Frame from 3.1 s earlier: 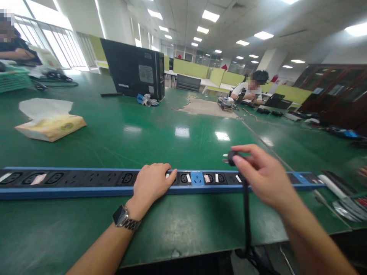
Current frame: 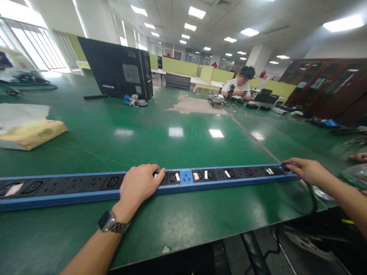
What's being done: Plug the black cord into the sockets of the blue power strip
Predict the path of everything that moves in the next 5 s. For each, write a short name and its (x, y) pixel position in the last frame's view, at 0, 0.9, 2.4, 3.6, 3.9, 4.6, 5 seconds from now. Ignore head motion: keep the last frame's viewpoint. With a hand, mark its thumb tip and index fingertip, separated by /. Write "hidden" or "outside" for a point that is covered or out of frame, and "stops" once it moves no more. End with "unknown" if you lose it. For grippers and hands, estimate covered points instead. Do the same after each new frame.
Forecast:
black power cord with plug: (313, 199) (299, 206) (248, 207) (215, 206) (205, 215) (178, 202) (145, 224)
left hand: (165, 169)/(159, 174) (166, 168)/(160, 173) (165, 169)/(160, 173) (164, 170)/(161, 173) (164, 169)/(161, 172) (165, 151)/(178, 180) (144, 181)/(143, 208)
right hand: (287, 167)/(286, 167) (273, 163)/(272, 164) (226, 167)/(227, 171) (190, 166)/(191, 171) (186, 170)/(187, 173) (198, 161)/(202, 169) (197, 163)/(201, 170)

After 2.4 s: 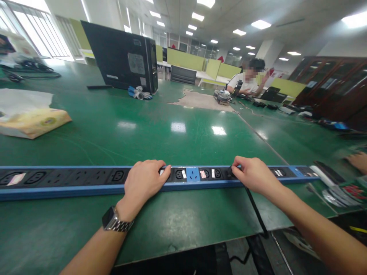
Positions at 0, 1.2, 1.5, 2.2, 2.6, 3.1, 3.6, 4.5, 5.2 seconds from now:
black power cord with plug: (256, 209) (222, 207) (212, 215) (193, 207) (150, 223) (152, 221) (151, 219) (172, 205) (211, 209)
left hand: (170, 166)/(165, 169) (169, 167)/(165, 169) (169, 165)/(165, 168) (178, 149)/(191, 182) (150, 177)/(148, 205) (150, 173)/(142, 203) (150, 173)/(140, 202) (155, 166)/(163, 182) (159, 178)/(160, 171)
right hand: (233, 167)/(234, 171) (196, 164)/(197, 169) (192, 167)/(193, 171) (204, 159)/(207, 167) (203, 160)/(206, 168) (203, 161)/(207, 168) (203, 161)/(206, 168) (205, 155)/(207, 165) (191, 168)/(194, 171)

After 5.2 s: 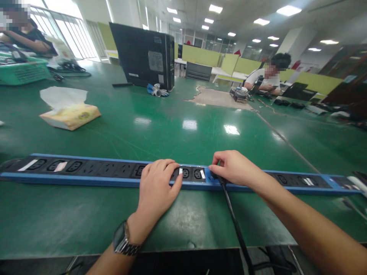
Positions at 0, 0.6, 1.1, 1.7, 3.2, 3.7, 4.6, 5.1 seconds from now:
black power cord with plug: (232, 212) (222, 216) (311, 204) (289, 228) (366, 223) (354, 225) (333, 228) (328, 222)
left hand: (180, 174)/(180, 168) (191, 170)/(187, 162) (200, 170)/(194, 166) (199, 169)/(194, 166) (199, 168)/(194, 166) (199, 168)/(193, 165) (201, 173)/(193, 164) (199, 187)/(200, 163)
right hand: (211, 168)/(214, 171) (207, 170)/(212, 172) (277, 147)/(265, 150) (246, 173)/(248, 175) (327, 177)/(332, 182) unknown

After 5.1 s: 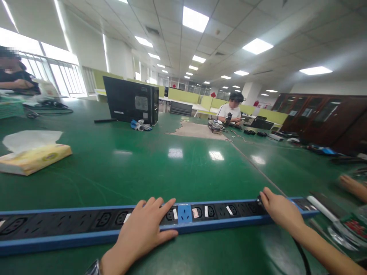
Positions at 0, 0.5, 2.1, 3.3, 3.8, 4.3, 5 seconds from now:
black power cord with plug: (302, 253) (304, 255) (291, 236) hidden (327, 228) (258, 233) (239, 243)
left hand: (174, 233)/(176, 201) (175, 230)/(175, 200) (172, 230)/(174, 202) (267, 234)/(256, 198) (178, 236)/(178, 201) (184, 227)/(180, 195) (182, 228)/(180, 195)
right hand: (258, 199)/(262, 203) (260, 201)/(264, 206) (238, 188)/(251, 201) unknown

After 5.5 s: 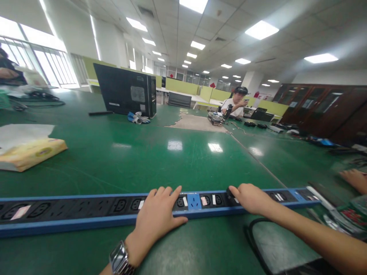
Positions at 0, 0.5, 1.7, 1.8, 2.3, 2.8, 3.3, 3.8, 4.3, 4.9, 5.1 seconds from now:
black power cord with plug: (252, 223) (258, 249) (175, 249) (143, 259) (150, 253) (146, 244) (146, 244) (145, 242) (140, 247) (143, 255) (151, 252)
left hand: (184, 219)/(181, 188) (185, 218)/(181, 189) (167, 180)/(178, 209) (153, 188)/(154, 217) (153, 197)/(149, 227) (153, 198)/(146, 227) (152, 198)/(144, 226) (151, 195)/(145, 224) (143, 197)/(139, 228) (152, 199)/(143, 229) (157, 199)/(148, 232)
right hand: (230, 186)/(239, 201) (228, 196)/(237, 210) (200, 190)/(203, 189) (199, 192)/(203, 191) (200, 191)/(203, 195) (199, 189)/(203, 197) (199, 190)/(204, 197) (200, 190)/(204, 197) (201, 190)/(204, 197) (202, 189)/(204, 197) (203, 186)/(205, 191)

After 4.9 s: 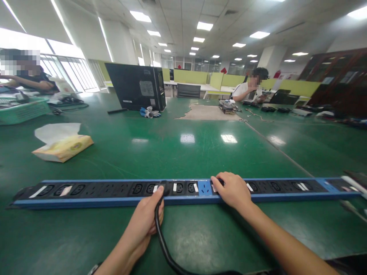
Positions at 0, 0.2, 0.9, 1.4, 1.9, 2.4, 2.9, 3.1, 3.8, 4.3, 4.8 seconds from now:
black power cord with plug: (159, 231) (165, 229) (219, 223) (234, 226) (236, 220) (227, 222) (284, 210) (283, 227) (276, 230) (341, 226) outside
left hand: (164, 184)/(159, 210) (168, 184)/(162, 212) (185, 184)/(181, 179) (185, 183)/(181, 179) (191, 193)/(183, 178) (192, 199)/(185, 176) stops
right hand: (213, 177)/(216, 184) (214, 174)/(216, 179) (201, 180)/(204, 176) (203, 186)/(209, 188) (204, 183)/(210, 187) (200, 182)/(205, 185) (239, 175)/(246, 171) (244, 183)/(251, 184) (249, 177)/(255, 179) (281, 180)/(288, 184) (323, 176)/(323, 178)

